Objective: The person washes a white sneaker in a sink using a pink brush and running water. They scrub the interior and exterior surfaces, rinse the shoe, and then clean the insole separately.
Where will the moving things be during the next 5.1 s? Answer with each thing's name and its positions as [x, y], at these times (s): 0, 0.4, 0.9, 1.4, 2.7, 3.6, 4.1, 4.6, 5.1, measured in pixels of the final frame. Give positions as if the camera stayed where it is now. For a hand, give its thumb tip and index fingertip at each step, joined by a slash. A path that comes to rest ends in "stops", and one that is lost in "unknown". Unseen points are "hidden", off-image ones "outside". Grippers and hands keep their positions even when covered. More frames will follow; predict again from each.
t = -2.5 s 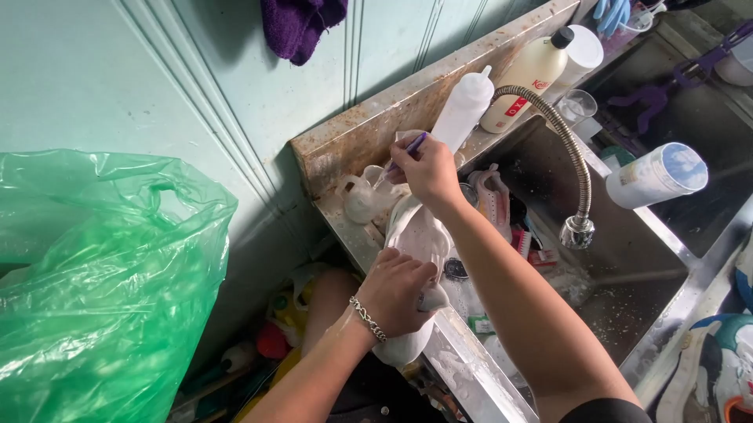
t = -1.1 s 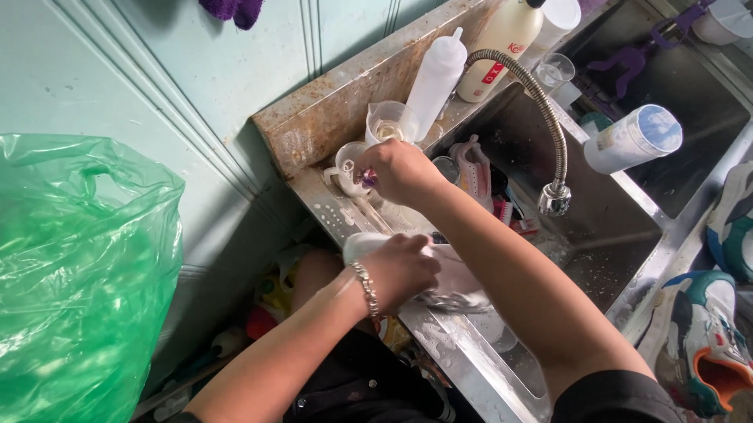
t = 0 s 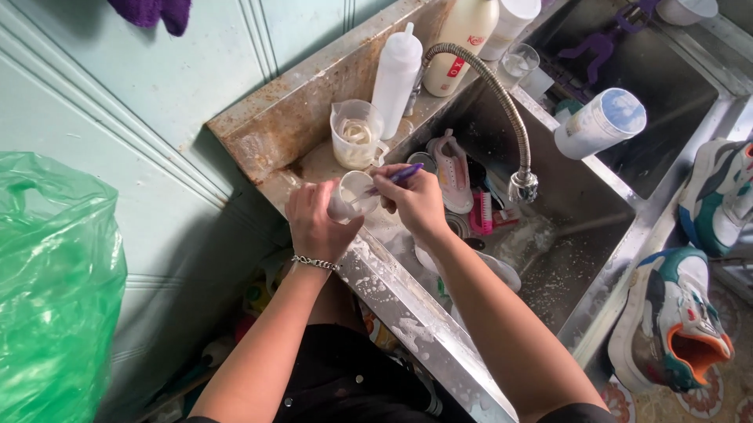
white sneaker with grey stripes: [485, 268] [485, 268] [485, 268] [485, 268] [471, 258] [538, 265] [538, 263] [537, 236] [529, 229]
small clear measuring cup: [352, 195] [391, 208] [341, 191] [310, 166] [297, 166] stops
purple toothbrush: [398, 176] [452, 203] [506, 218] [495, 239] [514, 223] hidden hidden hidden hidden
bundled white shoelace: hidden [391, 201] [478, 201] [481, 223] [460, 226] hidden hidden hidden hidden
chrome faucet handle: hidden [413, 97] [413, 97] [413, 97] [422, 94] [447, 97] [447, 97] [447, 97] hidden
left hand: [361, 210]/[337, 184] [402, 221]/[377, 196] [366, 206]/[327, 182] [348, 179]/[291, 157] [452, 113]/[424, 84] [501, 224]/[482, 212] [482, 211]/[484, 209] [485, 193]/[485, 188] [521, 192]/[509, 186]
right hand: [376, 178]/[375, 175] [446, 193]/[443, 192] [529, 220]/[525, 218] [491, 235]/[489, 226] [485, 263]/[478, 261] [535, 283]/[524, 268] [532, 280]/[523, 268] [519, 252]/[512, 250] [492, 236]/[486, 230]

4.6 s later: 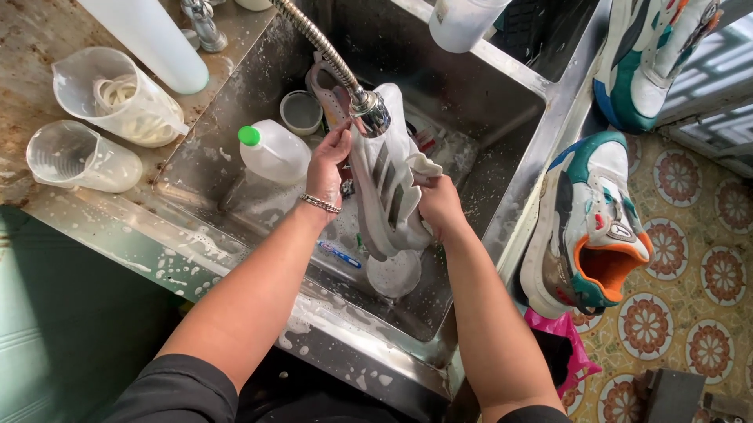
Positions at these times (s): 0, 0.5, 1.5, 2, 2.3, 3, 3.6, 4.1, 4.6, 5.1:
white sneaker with grey stripes: [386, 174] [379, 172] [353, 142] [366, 152] [377, 155] [382, 168] [376, 151] [408, 138] [413, 146] [417, 151]
left hand: [349, 126]/[354, 119] [373, 117]/[374, 110] [328, 93]/[349, 96] [346, 117]/[367, 143] [368, 138]/[364, 152] [376, 140]/[373, 154] [347, 121]/[359, 134] [393, 146]/[377, 144] [409, 143]/[378, 164] [418, 148]/[392, 148]
right hand: [407, 189]/[403, 187] [385, 174]/[382, 168] [426, 137]/[399, 139] [395, 158]/[395, 123] [402, 148]/[403, 121] [392, 157]/[429, 115] [410, 146]/[411, 166] [398, 153]/[396, 154] [395, 163]/[406, 156] [407, 161]/[413, 158]

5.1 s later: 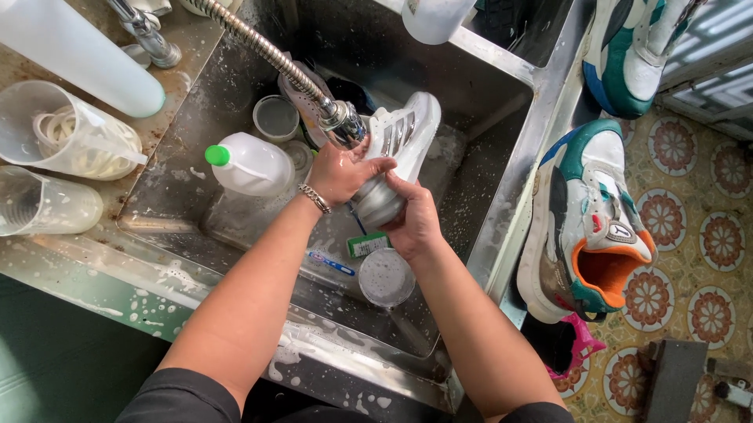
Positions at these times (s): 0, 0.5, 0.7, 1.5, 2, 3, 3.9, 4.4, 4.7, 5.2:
white sneaker with grey stripes: [397, 155] [396, 148] [387, 161] [386, 153] [396, 156] [436, 116] [348, 191] [350, 192] [359, 180] [360, 175]
left hand: [396, 155]/[371, 154] [390, 158]/[373, 152] [387, 149]/[350, 142] [402, 160]/[366, 181] [407, 169]/[364, 185] [405, 165]/[414, 157] [311, 208]/[328, 168] [329, 210]/[344, 218] [335, 204]/[348, 215] [331, 200]/[348, 223]
right hand: [386, 169]/[393, 163] [384, 168]/[398, 156] [374, 174]/[382, 165] [388, 164]/[386, 167] [394, 149]/[376, 162] [411, 170]/[475, 152] [349, 201]/[356, 187] [366, 175]/[357, 185] [337, 173]/[351, 170] [345, 176]/[366, 165]

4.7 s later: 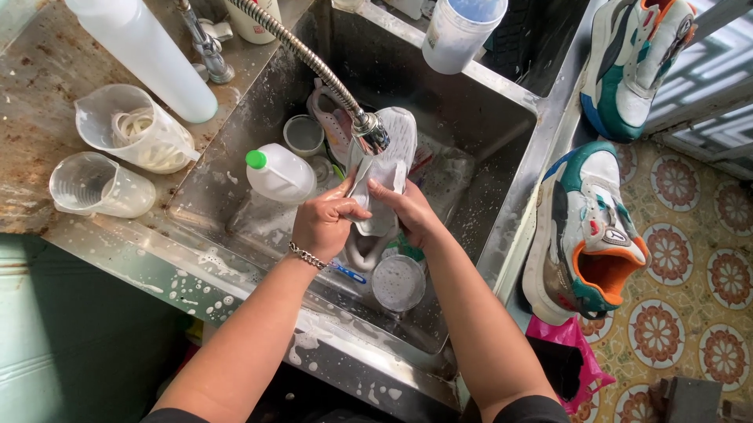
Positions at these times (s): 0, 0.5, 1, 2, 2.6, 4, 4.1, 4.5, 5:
white sneaker with grey stripes: [379, 186] [381, 181] [378, 179] [454, 154] [443, 182] [258, 255] [260, 267] [249, 272] [243, 276]
pink scrub brush: hidden hidden hidden [388, 163] [388, 163] [388, 163] [388, 163] [388, 163] [381, 183]
left hand: [356, 207]/[368, 216] [354, 201]/[368, 222] [348, 181]/[334, 179] [389, 173]/[388, 174] [396, 174]/[397, 191] [284, 300]/[294, 337] [276, 293]/[302, 324] [284, 319]/[311, 326] [292, 313]/[309, 325]
right hand: [362, 177]/[371, 179] [367, 181]/[385, 175] [368, 182]/[384, 169] [445, 165]/[476, 154] [433, 186]/[449, 187] [382, 228]/[401, 221] [377, 224]/[391, 223] [379, 181]/[401, 160] [374, 196]/[385, 185]

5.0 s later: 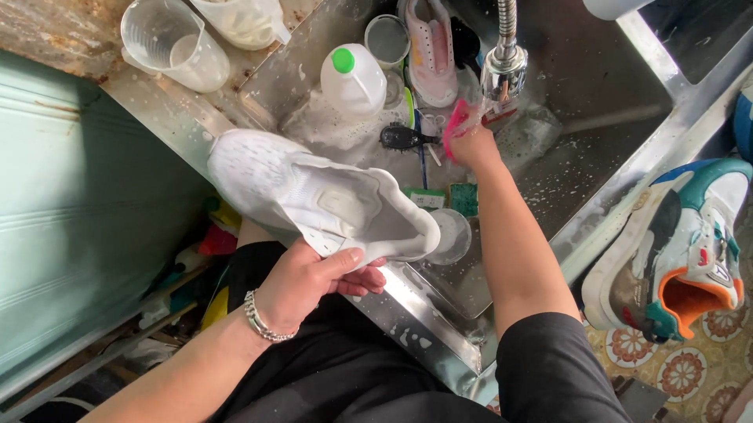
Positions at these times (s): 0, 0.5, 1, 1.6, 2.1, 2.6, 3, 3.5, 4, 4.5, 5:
white sneaker with grey stripes: [320, 200] [306, 232] [311, 229] [311, 226] [349, 229] [359, 217] [355, 216] [354, 212] [357, 209] [367, 201] [370, 200]
pink scrub brush: [456, 127] [448, 144] [465, 210] [470, 233] [452, 261] [439, 260] [465, 244] [455, 249] [433, 256] [425, 257] [444, 246]
left hand: [365, 254]/[375, 269] [371, 268]/[383, 270] [373, 260]/[395, 252] [377, 252]/[401, 243] [415, 254]/[413, 240] [418, 247]/[420, 241] [417, 243]/[426, 247] [414, 244]/[426, 245] [411, 240]/[415, 238] [407, 247]/[410, 256] [412, 245]/[418, 255]
right hand: [446, 140]/[459, 130] [464, 150]/[466, 151] [448, 234]/[473, 222] [452, 262]/[476, 206] [435, 273]/[467, 236] [425, 275]/[446, 240] [452, 259]/[476, 226] [441, 264]/[464, 231] [419, 272]/[441, 235] [410, 270]/[432, 238] [426, 259]/[456, 231]

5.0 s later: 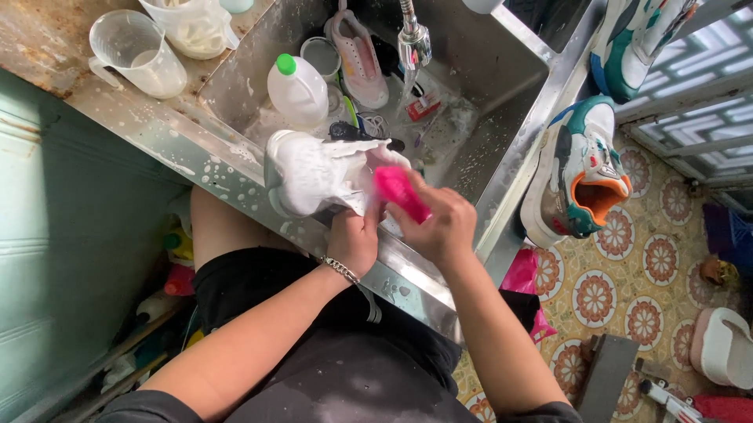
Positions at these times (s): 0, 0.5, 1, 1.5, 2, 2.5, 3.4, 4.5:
pink scrub brush: [401, 194] [412, 184] [393, 207] [389, 204] [413, 187] [409, 193] [413, 188] [415, 190]
left hand: [375, 204]/[383, 218] [374, 203]/[374, 202] [374, 200]/[376, 202] [376, 207]/[372, 229] [375, 210]/[373, 222] [376, 202]/[375, 199] [380, 204]/[377, 219] [378, 204]/[380, 199]
right hand: [388, 207]/[407, 176] [403, 197]/[416, 163] [384, 222]/[397, 185] [381, 217]/[391, 185] [403, 200]/[419, 169] [398, 209]/[416, 178] [403, 201]/[420, 168] [403, 205]/[419, 173]

